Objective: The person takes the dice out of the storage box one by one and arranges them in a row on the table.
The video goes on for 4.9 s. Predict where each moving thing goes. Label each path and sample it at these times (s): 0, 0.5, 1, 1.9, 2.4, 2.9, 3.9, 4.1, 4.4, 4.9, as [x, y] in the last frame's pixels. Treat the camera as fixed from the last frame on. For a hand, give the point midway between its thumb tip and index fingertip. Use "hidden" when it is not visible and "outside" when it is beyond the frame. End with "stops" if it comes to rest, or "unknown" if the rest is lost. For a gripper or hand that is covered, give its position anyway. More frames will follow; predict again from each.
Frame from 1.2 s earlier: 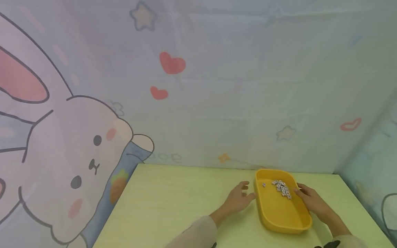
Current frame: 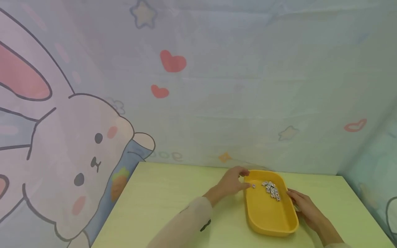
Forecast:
small white die: [254, 186] hidden hidden [260, 183] [237, 192] [237, 204] stops
left hand: [245, 176] [252, 178] [253, 181] [255, 181] [234, 188] [234, 200] [237, 189] [245, 187] [261, 182] [268, 190]

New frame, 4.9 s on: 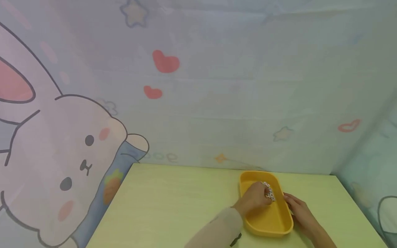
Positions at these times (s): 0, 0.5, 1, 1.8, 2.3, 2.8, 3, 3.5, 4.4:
small white die: hidden [268, 200] [265, 192] [226, 204] [227, 207] stops
left hand: [264, 194] [262, 196] [260, 190] [223, 200] [225, 202] [227, 198] [232, 189] [259, 189] [268, 197]

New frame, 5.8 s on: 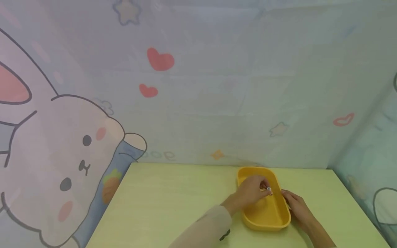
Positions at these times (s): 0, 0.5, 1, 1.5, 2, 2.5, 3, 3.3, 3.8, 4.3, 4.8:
small white die: [269, 189] [236, 189] [221, 197] [220, 201] [222, 203] stops
left hand: [263, 187] [234, 187] [219, 195] [218, 197] [220, 200] [221, 199] [237, 182] [248, 184] [262, 185] [265, 190] [267, 193]

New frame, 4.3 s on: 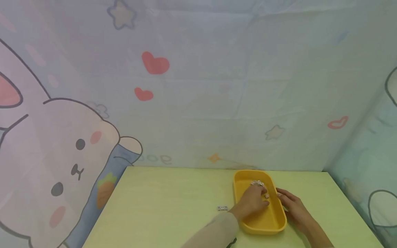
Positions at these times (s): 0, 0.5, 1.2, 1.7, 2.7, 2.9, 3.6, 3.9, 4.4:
small white die: [267, 196] [268, 201] [270, 197] [255, 190] [215, 203] [215, 207] stops
left hand: [262, 193] [263, 196] [265, 193] [251, 187] [213, 199] [213, 202] [214, 203] [221, 195] [244, 182]

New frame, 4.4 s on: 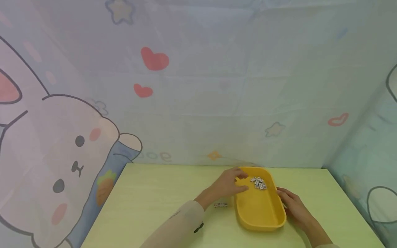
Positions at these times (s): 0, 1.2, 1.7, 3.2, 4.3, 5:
small white die: hidden hidden hidden [232, 188] [212, 204] [212, 204]
left hand: [244, 179] [253, 184] [250, 185] [230, 186] [210, 201] [210, 202]

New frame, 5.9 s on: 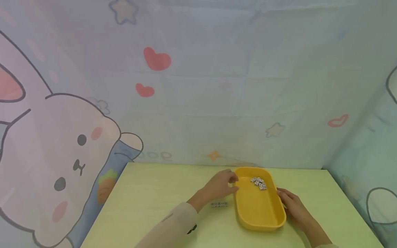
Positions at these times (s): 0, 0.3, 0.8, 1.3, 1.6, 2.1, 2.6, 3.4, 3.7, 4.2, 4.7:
small white die: hidden hidden hidden hidden hidden [262, 195] [257, 190] [214, 194] [208, 201] [209, 204] [210, 204]
left hand: [234, 182] [244, 180] [254, 181] [256, 185] [256, 187] [256, 191] [253, 188] [213, 191] [207, 198] stops

